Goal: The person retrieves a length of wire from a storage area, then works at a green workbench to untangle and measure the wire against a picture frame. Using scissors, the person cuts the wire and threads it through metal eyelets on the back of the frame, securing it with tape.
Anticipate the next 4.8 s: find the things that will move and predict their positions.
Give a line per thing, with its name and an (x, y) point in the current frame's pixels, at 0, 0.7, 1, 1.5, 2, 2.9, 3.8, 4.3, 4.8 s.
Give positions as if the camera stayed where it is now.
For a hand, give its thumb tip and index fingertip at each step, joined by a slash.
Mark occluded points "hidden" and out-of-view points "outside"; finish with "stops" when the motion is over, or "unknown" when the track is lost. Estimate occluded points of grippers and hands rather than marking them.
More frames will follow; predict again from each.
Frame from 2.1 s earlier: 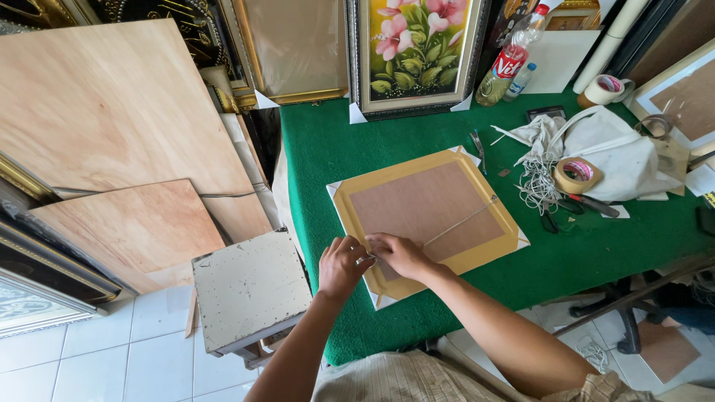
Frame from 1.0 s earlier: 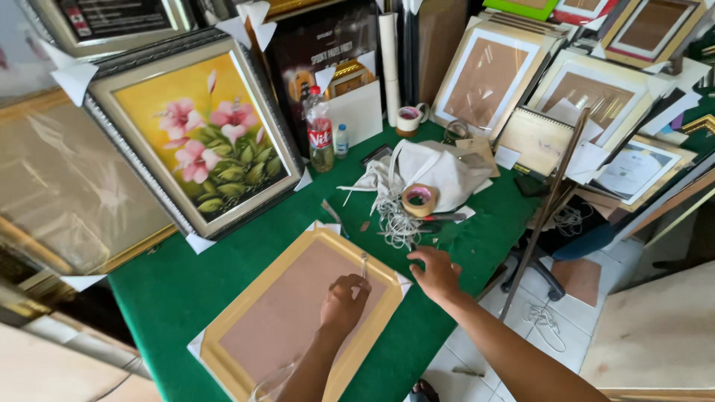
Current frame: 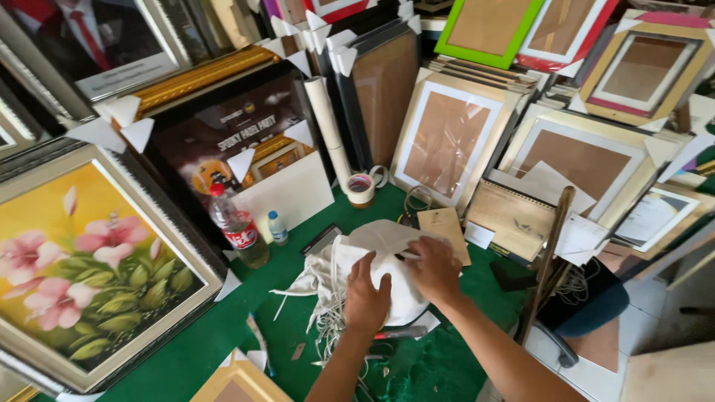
white cloth bag: (385, 268) (360, 263) (359, 259) (371, 261) (362, 264) stops
thin white masking tape roll: hidden hidden hidden (411, 201) (353, 198) outside outside outside outside
small razor blade: (298, 351) (298, 351) (298, 351) (298, 351) (298, 351) (298, 351) (298, 351) (291, 354) (277, 346)
left hand: (386, 276)/(375, 253) (316, 253)/(319, 262) (332, 239)/(333, 245) (344, 254)/(341, 249) (342, 202)/(330, 193) outside outside outside outside/(230, 389)
right hand: (407, 258)/(409, 248) (408, 216)/(402, 221) (383, 208)/(380, 212) (407, 183)/(406, 187) (365, 197)/(357, 181) outside outside (297, 352)/(293, 350) (281, 348)/(284, 341)

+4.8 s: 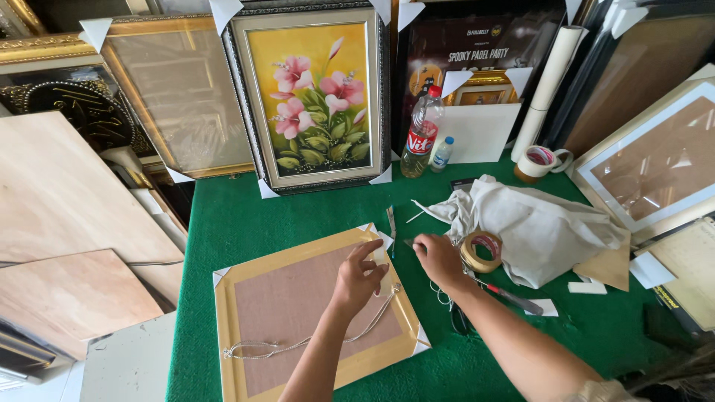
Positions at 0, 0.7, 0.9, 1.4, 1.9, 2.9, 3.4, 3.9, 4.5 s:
white hanging cord: (311, 341) (311, 341) (311, 341) (311, 341) (311, 341) (365, 312) (373, 304) (378, 300) (343, 303)
thin white masking tape roll: (378, 268) (393, 275) (395, 274) (420, 270) (431, 273) stops
small piece of masking tape: hidden (395, 245) (402, 236) (400, 227) (300, 288) (232, 337) (232, 342) (240, 334) (243, 325)
small razor blade: (409, 242) hidden hidden hidden (474, 319) stops
left hand: (382, 267)/(381, 244) (397, 263)/(403, 236) (402, 259)/(407, 226) (397, 269)/(394, 216) (238, 352)/(223, 328) (201, 350)/(201, 366) (201, 352)/(204, 366) (203, 348)/(205, 364) (201, 342)/(202, 354)
right hand: (413, 245)/(416, 242) (396, 252)/(406, 256) (410, 252)/(422, 257) (410, 226)/(408, 232) (286, 297)/(291, 301) (181, 368)/(194, 354) (182, 374)/(174, 345) (195, 364)/(173, 352) (210, 352)/(198, 330)

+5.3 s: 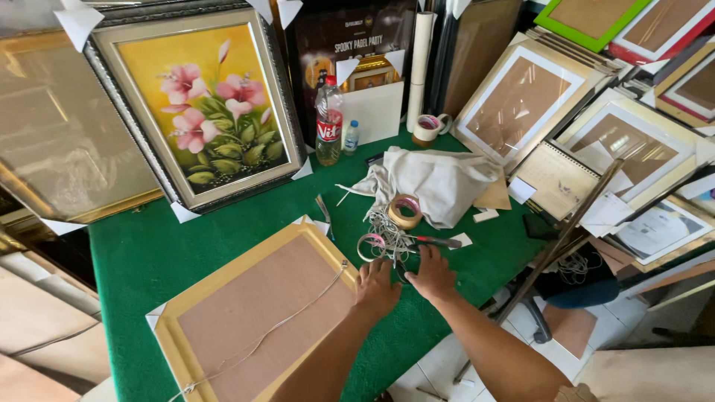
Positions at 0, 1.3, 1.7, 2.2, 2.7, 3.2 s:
white hanging cord: (268, 333) (258, 352) (239, 381) (220, 399) outside outside
black-handled scissors: (400, 266) outside outside outside outside outside
left hand: (401, 287)/(392, 264) outside outside outside outside outside
right hand: (406, 272)/(420, 248) outside outside outside outside outside

